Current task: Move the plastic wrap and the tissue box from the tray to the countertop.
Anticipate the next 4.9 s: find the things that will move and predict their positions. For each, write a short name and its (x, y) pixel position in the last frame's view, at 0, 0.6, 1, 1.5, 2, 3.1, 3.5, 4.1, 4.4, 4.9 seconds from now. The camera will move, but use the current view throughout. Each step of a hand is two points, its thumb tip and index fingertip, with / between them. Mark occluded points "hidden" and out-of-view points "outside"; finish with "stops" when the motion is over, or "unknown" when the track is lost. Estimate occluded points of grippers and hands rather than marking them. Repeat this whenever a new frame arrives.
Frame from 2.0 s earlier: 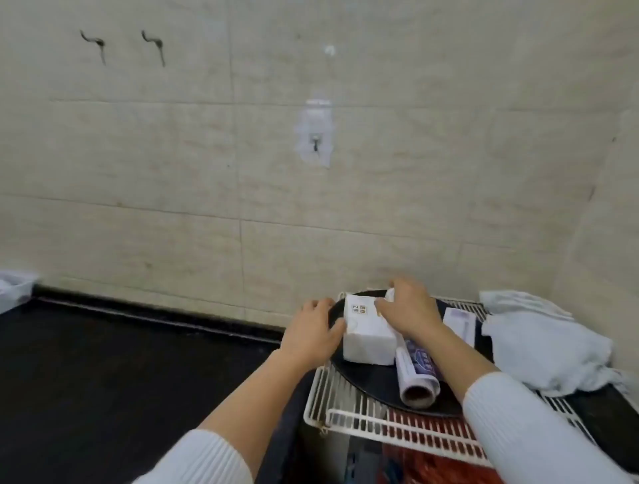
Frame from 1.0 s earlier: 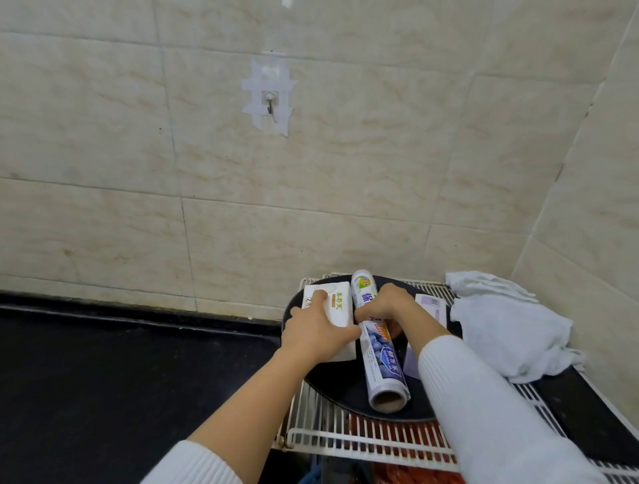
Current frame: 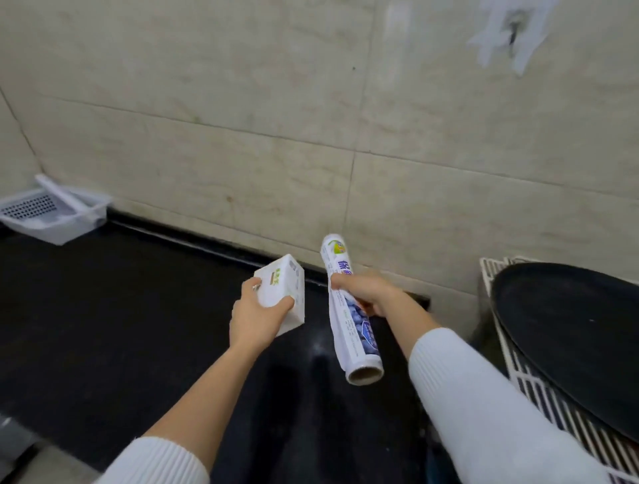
white rectangular tissue pack: (282, 290) (202, 332) (203, 332) (200, 338) (200, 338) (200, 338) (200, 338) (200, 338) (200, 338) (196, 327)
printed plastic wrap packaging: (349, 309) (245, 363) (242, 365) (248, 348) (248, 348) (248, 348) (248, 348) (248, 348) (239, 361) (245, 364)
purple cardboard box: outside outside outside outside outside (430, 267) (289, 347) (279, 374) (289, 375) (289, 375)
left hand: (288, 297)/(260, 276) (208, 361)/(194, 325) (208, 354)/(196, 327) (327, 284)/(326, 276) (571, 322)/(546, 298) (354, 295)/(351, 277) (182, 334)/(179, 316) (149, 393)/(144, 371) (187, 347)/(176, 321) (202, 357)/(195, 316)
right hand: (329, 286)/(340, 291) (237, 346)/(261, 348) (234, 349)/(263, 350) (360, 285)/(375, 287) outside (413, 260)/(433, 235) (286, 342)/(308, 324) (265, 369)/(299, 354) (233, 350)/(249, 332) (225, 363)/(253, 361)

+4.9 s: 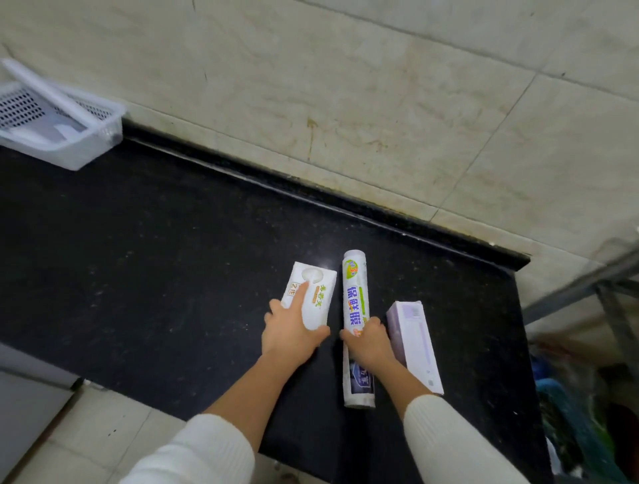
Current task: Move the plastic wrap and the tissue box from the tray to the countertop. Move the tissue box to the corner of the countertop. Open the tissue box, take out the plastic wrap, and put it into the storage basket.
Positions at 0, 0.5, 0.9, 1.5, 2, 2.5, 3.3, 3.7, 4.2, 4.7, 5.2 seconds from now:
white rectangular tissue pack: (310, 293) (110, 260) outside outside outside outside stops
printed plastic wrap packaging: (356, 327) (198, 265) (14, 253) outside outside outside stops
purple cardboard box: (415, 346) (415, 346) (415, 346) (415, 346) (415, 346) (415, 346) (415, 346) (408, 343) (294, 282) (84, 206) outside
left hand: (324, 327)/(302, 279) (131, 277)/(67, 246) outside outside outside outside (262, 313)/(269, 286) (268, 323)/(270, 289) (225, 309)/(224, 281) (41, 216)/(58, 209) outside
right hand: (340, 329)/(364, 324) (177, 272)/(202, 264) outside/(20, 249) outside outside outside/(38, 171) (326, 315)/(351, 313) (396, 346)/(437, 345) (284, 290)/(311, 286) (65, 208)/(102, 205) outside

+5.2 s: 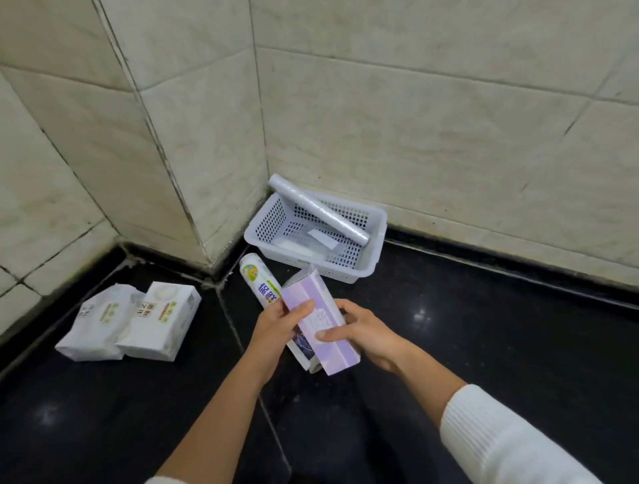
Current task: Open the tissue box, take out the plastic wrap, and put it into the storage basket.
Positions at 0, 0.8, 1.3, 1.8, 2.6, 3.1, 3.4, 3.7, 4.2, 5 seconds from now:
purple cardboard box: (321, 321) (298, 331) (327, 290) (326, 289) (322, 275) (325, 281) (328, 286) (336, 298) (348, 287) (351, 266)
bundle of clear zip bags: hidden hidden hidden hidden (335, 262) (343, 270) (348, 278) (359, 277) (376, 275) (411, 249)
left hand: (314, 305)/(317, 296) (298, 288)/(312, 302) (333, 318)/(321, 274) (326, 314)/(325, 272) (327, 299)/(317, 254) (325, 309)/(327, 262) (327, 315)/(334, 265) (330, 323)/(346, 279) (344, 312)/(353, 270) (351, 290)/(352, 247)
right hand: (318, 339)/(318, 309) (323, 295)/(296, 261) (333, 274)/(332, 279) (348, 276)/(337, 264) (350, 274)/(357, 279) (353, 277)/(333, 251) (348, 287)/(328, 260) (356, 297)/(359, 293) (375, 289)/(388, 282) (417, 242)/(416, 240)

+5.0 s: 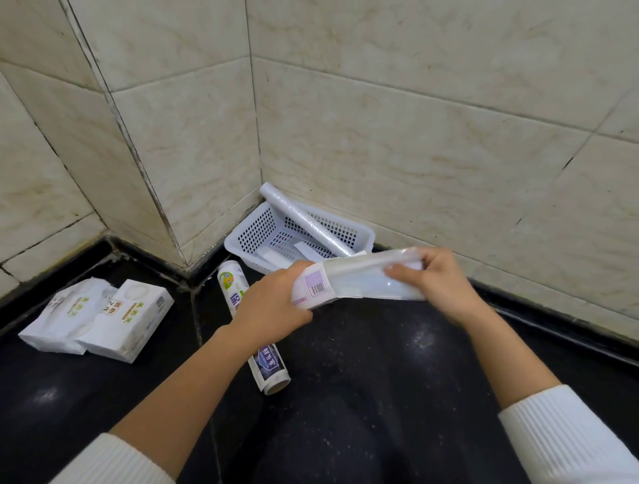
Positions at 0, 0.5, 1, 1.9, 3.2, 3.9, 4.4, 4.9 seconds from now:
printed plastic wrap packaging: (252, 326) (252, 326) (252, 326) (248, 342) (257, 305) (291, 336) (282, 335) (282, 335)
purple cardboard box: (310, 287) (352, 380) (347, 376) stops
thick plastic wrap roll: hidden hidden hidden hidden (328, 235) (325, 220) (302, 225) (297, 231)
bundle of clear zip bags: (377, 276) (356, 245) (301, 260) (307, 267) stops
left hand: (310, 312)/(317, 267) (366, 374)/(356, 332) (308, 327)/(312, 314) (261, 334)/(251, 340) (234, 362)/(238, 332) (260, 337)/(259, 295) (270, 268)/(268, 255) (271, 273)/(270, 254)
right hand: (384, 270)/(382, 268) (366, 244)/(373, 243) (312, 258)/(321, 256) (285, 278)/(277, 276) (340, 205)/(344, 221) (383, 222)/(384, 236) (341, 234)/(342, 247) (327, 252)/(333, 254)

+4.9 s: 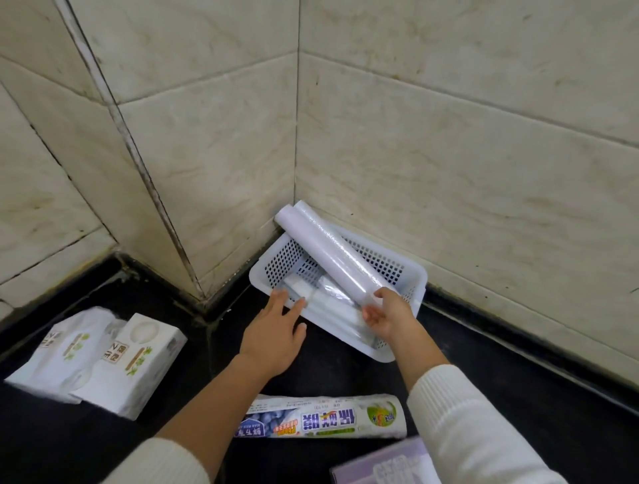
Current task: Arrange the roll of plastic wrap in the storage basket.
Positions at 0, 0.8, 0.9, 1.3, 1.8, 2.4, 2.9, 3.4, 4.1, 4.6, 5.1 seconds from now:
white rectangular tissue pack: (131, 364) (131, 364) (128, 366) (130, 364) (121, 331) (126, 306) (122, 301) stops
crumpled white tissue pack: (64, 353) (64, 353) (66, 351) (92, 348) (76, 277) (105, 277) (99, 276) stops
thick plastic wrap roll: (332, 259) (329, 266) (329, 266) (329, 266) (329, 266) (329, 266) (329, 266) (329, 266) (316, 248) (349, 200) (332, 222)
thin plastic wrap roll: (337, 242) (337, 242) (337, 242) (337, 242) (337, 242) (337, 242) (337, 242) (337, 242) (337, 242) (345, 251) (336, 263)
left hand: (303, 320)/(302, 292) (68, 394)/(57, 371) (51, 399)/(36, 378) (80, 388)/(75, 372) (28, 304)/(24, 297) (72, 304)/(71, 296) (123, 334)/(115, 309) (296, 314)/(295, 292) (309, 298)/(307, 289) (332, 257)/(345, 229) (312, 272)/(327, 257)
right hand: (370, 295)/(375, 296) (145, 362)/(157, 357) (133, 375)/(150, 344) (110, 406)/(130, 349) (101, 370)/(114, 326) (106, 314)/(116, 307) (175, 331)/(180, 314) (358, 308)/(358, 296) (327, 279)/(344, 260) (362, 243)/(373, 230) (348, 251)/(356, 249)

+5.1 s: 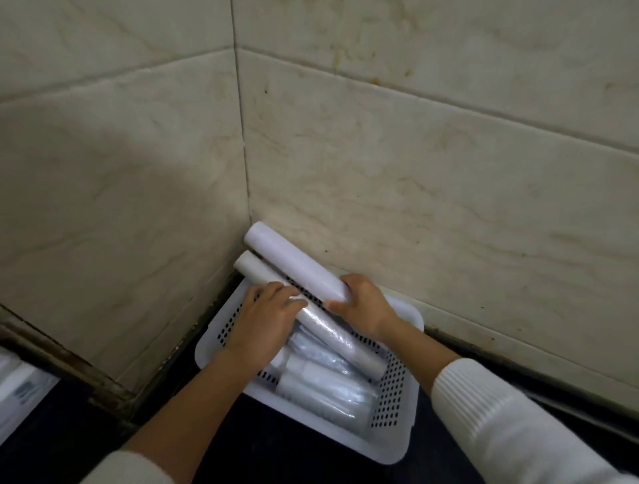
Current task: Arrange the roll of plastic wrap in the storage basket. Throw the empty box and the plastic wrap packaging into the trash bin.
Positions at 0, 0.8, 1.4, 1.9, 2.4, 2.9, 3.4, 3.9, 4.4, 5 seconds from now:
thick plastic wrap roll: (302, 266) (318, 290) stops
thin plastic wrap roll: (312, 315) (302, 306) stops
bundle of clear zip bags: (327, 384) (315, 385) (331, 382) (336, 387) (337, 400) stops
small folded clear plastic bags: hidden (278, 357) (325, 337) (368, 320) (266, 328) (276, 361) (275, 358) (280, 366) (280, 366) hidden
left hand: (282, 330)/(300, 310) (272, 348)/(293, 325) (307, 337)/(306, 327) (304, 358)/(316, 338) (217, 323)/(222, 296) (219, 325)/(226, 305) (220, 327)/(224, 312) outside outside unknown
right hand: (325, 300)/(334, 294) (330, 408)/(338, 378) (363, 383)/(357, 381) (380, 345)/(381, 343) (275, 357)/(288, 334) (286, 380)/(292, 343) (275, 356)/(274, 321) outside outside outside

